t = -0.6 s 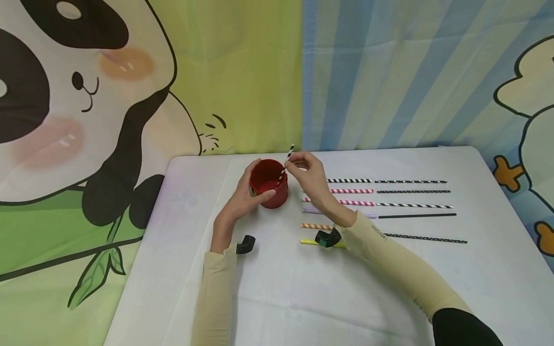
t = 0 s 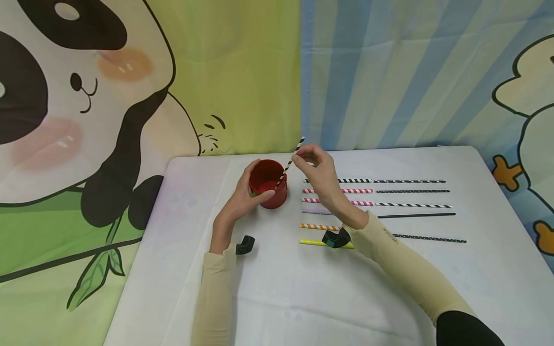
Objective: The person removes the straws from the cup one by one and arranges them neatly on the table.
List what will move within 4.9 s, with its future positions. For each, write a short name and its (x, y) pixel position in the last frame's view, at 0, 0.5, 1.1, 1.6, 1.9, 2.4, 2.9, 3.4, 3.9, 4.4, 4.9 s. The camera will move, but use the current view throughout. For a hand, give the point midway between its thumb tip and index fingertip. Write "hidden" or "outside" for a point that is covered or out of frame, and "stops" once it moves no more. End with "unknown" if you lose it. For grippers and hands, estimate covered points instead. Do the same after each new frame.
black and white striped straw: (289, 164) (300, 155) (313, 146) (321, 152) (322, 157) (332, 173) (337, 179) (349, 183) (360, 191) (377, 199) (392, 209)
right hand: (292, 156) (305, 150) (320, 142) (320, 146) (318, 155) (316, 169) (321, 179) (329, 186) (341, 192) (358, 200) (372, 210)

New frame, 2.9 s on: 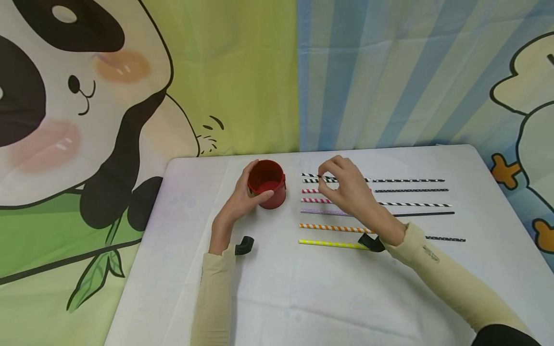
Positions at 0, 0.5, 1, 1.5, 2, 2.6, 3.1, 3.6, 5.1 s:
black and white striped straw: (336, 179) (347, 183) (359, 190) (375, 198) (391, 208) (412, 228) (430, 244) (428, 249) (427, 249)
right hand: (320, 179) (328, 186) (340, 192) (357, 200) (371, 210) (392, 232) (406, 246) (406, 250) (392, 197)

